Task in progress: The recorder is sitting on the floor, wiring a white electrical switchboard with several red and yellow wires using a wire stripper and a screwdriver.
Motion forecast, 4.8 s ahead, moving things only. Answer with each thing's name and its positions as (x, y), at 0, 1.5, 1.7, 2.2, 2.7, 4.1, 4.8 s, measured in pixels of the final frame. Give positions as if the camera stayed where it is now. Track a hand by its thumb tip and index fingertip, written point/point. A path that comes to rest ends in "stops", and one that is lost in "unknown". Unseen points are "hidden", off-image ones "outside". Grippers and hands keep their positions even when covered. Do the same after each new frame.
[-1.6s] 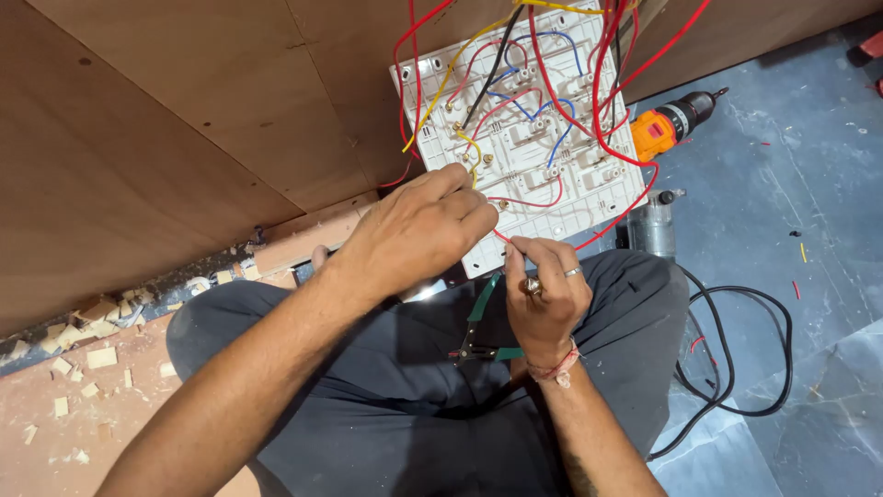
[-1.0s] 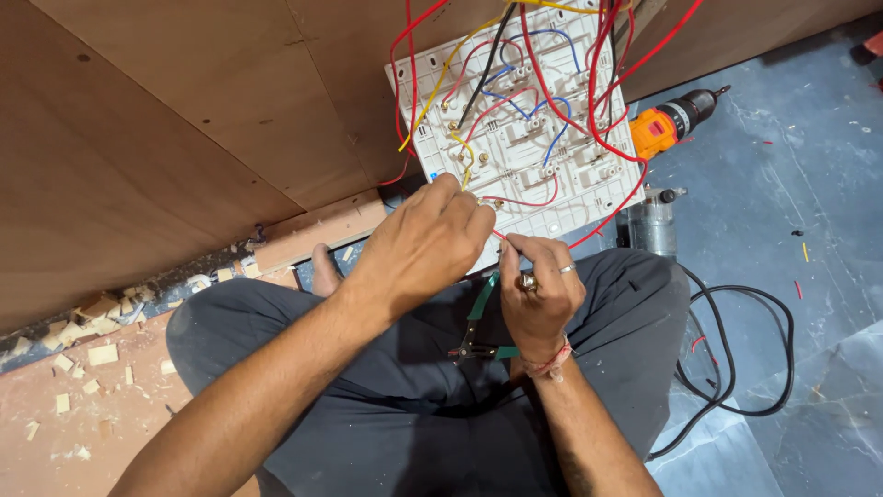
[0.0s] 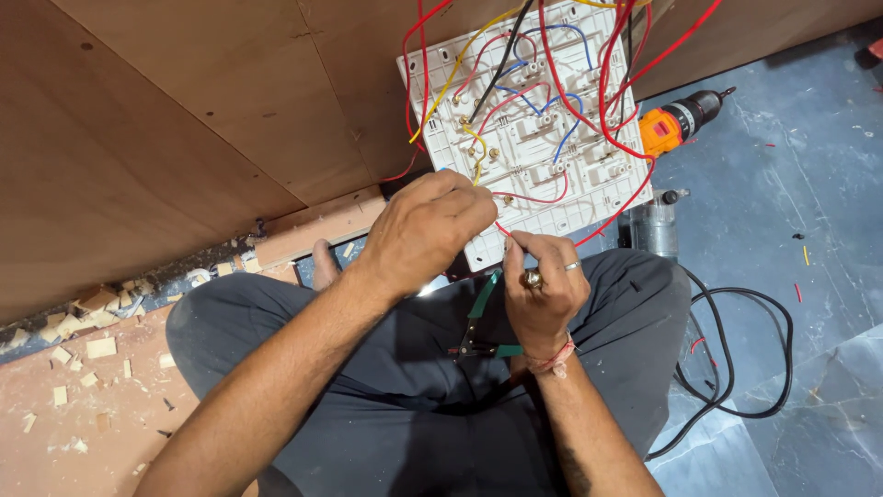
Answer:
short yellow wire: (481, 155) (477, 160) (477, 161) (479, 169) stops
left hand: (474, 227)/(481, 214) (471, 238)/(478, 223) (468, 236)/(477, 217) (464, 230)/(470, 214) (475, 219)/(470, 208) (471, 211)/(465, 201) (467, 209)/(470, 196)

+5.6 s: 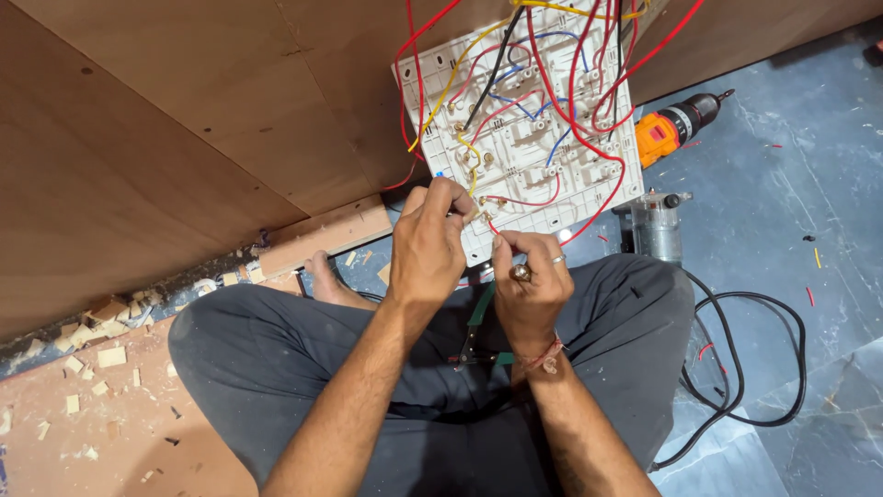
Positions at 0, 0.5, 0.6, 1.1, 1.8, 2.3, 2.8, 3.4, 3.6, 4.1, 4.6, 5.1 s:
long red wire: (617, 186) (611, 189) (612, 187) (615, 188) (631, 190) (647, 205) (709, 237) (699, 247) (664, 198) stops
yellow-handled screwdriver: (520, 272) (515, 269) (516, 268) (519, 267) (525, 272) (544, 295) (607, 349) (634, 381) (652, 400) (573, 304) (614, 303) (544, 304)
left hand: (455, 215)/(461, 203) (466, 217)/(472, 212) (472, 218)/(474, 213) (470, 216)/(476, 210) (465, 216)/(471, 204) (474, 229)/(480, 212) (481, 229)/(485, 210) (487, 218)/(490, 201) (485, 218)/(489, 204) (462, 234)/(485, 208) (461, 240)/(482, 221) (459, 246)/(474, 228)
right hand: (500, 236)/(508, 234) (496, 235)/(504, 230) (497, 233)/(505, 231) (499, 234)/(507, 237) (509, 236)/(517, 235) (527, 260)/(533, 252) (587, 310)/(592, 300) (617, 326)/(613, 317) (626, 331)/(628, 329) (541, 281)/(530, 270) (596, 257)/(612, 240) (507, 282)/(503, 273)

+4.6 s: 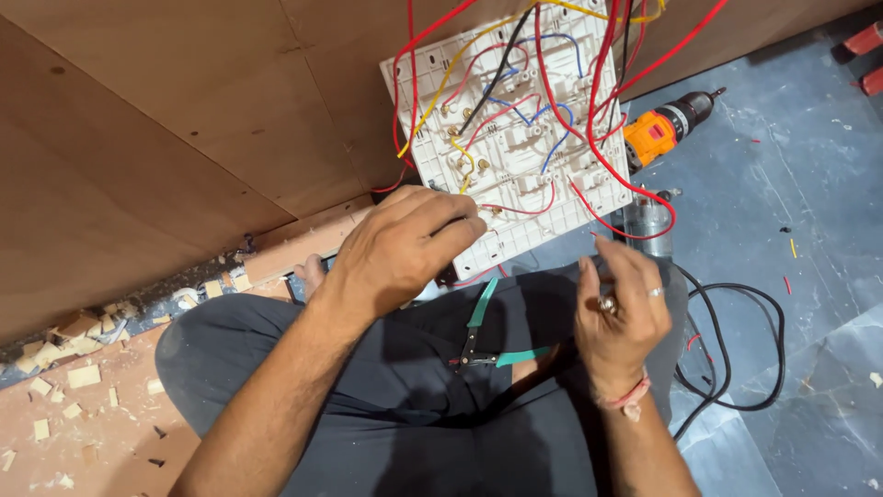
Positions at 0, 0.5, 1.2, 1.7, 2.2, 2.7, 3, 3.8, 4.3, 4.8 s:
yellow-handled screwdriver: (606, 304) (535, 306) (516, 355) (499, 358) (485, 345) (567, 374) (517, 327) (531, 291) (511, 306) (513, 316)
right hand: (586, 259)/(602, 242) (499, 286)/(494, 276) (522, 373)/(525, 344) (519, 371)/(502, 351) (509, 362)/(494, 335) (547, 326)/(575, 271) (525, 328)/(507, 258) (499, 281)/(480, 276) (474, 296)/(470, 301) (473, 309)/(468, 304)

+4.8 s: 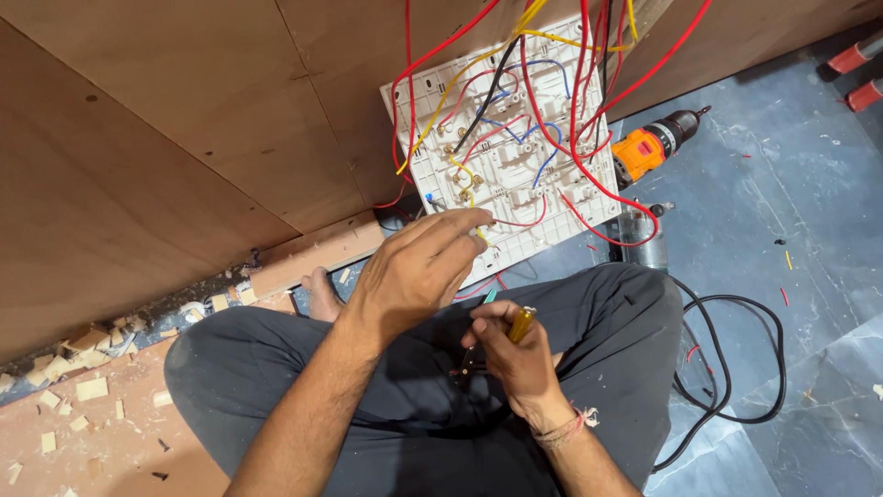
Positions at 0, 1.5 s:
yellow-handled screwdriver: (519, 327) (479, 337)
left hand: (472, 260)/(476, 244) (450, 258)/(460, 242)
right hand: (479, 320)/(475, 316) (490, 348)/(487, 329)

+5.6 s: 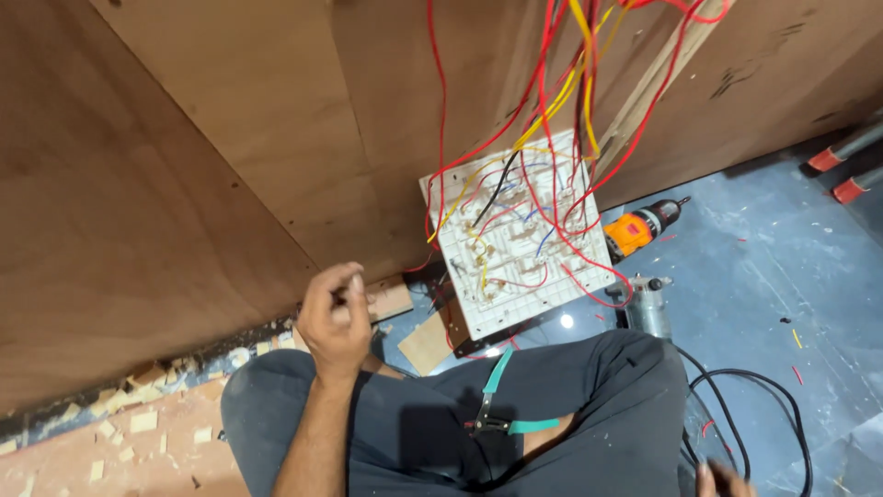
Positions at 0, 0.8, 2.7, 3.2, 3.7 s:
left hand: (360, 283)/(358, 271) (381, 283)/(378, 270) unknown
right hand: (706, 463)/(713, 460) (568, 342)/(580, 337) (560, 343)/(567, 342) (532, 323)/(542, 318) (539, 329)/(548, 326)

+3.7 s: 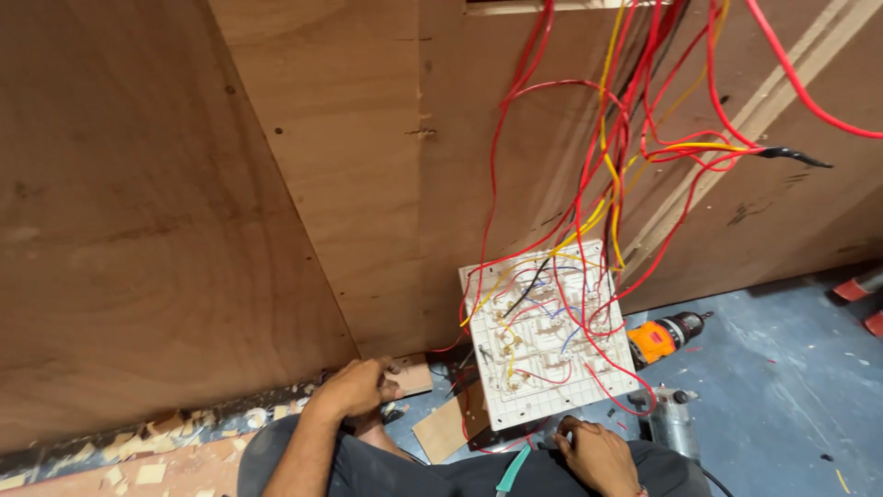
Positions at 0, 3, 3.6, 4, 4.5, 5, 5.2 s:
left hand: (401, 394)/(395, 369) outside (437, 351)/(428, 351) (428, 383)/(421, 370) stops

